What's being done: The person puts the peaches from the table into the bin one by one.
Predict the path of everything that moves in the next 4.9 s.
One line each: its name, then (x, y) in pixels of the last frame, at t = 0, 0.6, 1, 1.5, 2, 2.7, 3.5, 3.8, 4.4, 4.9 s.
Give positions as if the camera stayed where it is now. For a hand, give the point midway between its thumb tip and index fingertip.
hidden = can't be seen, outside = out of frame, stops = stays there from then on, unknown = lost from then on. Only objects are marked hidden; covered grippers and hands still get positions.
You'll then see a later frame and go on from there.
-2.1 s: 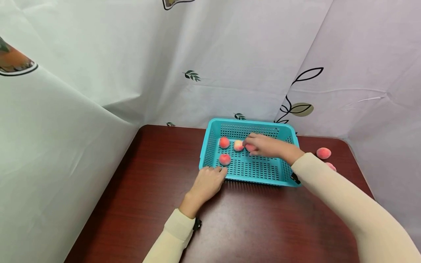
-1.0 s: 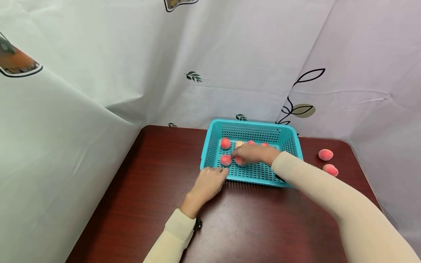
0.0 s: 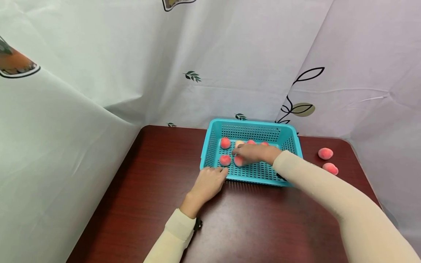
right hand: (233, 161) (246, 147) (260, 143) (285, 140) (307, 145) (323, 160) (324, 171) stops

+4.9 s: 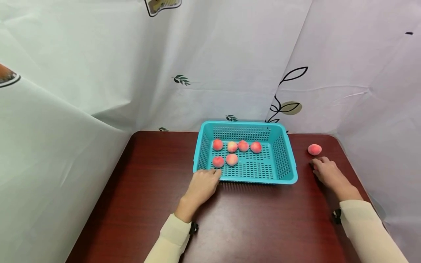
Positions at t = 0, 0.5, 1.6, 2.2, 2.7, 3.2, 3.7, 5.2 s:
pink peach: hidden hidden (312, 149) (296, 144) (283, 141) (268, 143) (255, 148) (244, 158)
right hand: (314, 169) (314, 169) (307, 151) (291, 146) (277, 141) (261, 147) (250, 152) (240, 162)

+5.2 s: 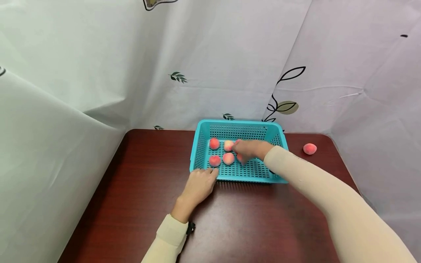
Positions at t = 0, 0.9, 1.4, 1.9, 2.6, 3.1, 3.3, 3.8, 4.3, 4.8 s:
right hand: (237, 162) (235, 162) (237, 149) (256, 140) (285, 130) (302, 133) (304, 136) (306, 144) (304, 148) (304, 151)

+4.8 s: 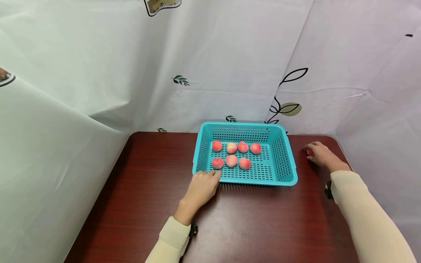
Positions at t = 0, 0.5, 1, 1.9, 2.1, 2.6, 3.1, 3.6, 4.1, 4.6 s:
pink peach: (310, 151) (311, 151) (311, 148) (292, 139) (285, 140) (271, 144) (262, 151) (260, 157) (258, 159) (258, 162)
right hand: (308, 153) (309, 153) (306, 150) (286, 140) (279, 143) (265, 148) (257, 157) (256, 163) (254, 167) (253, 168)

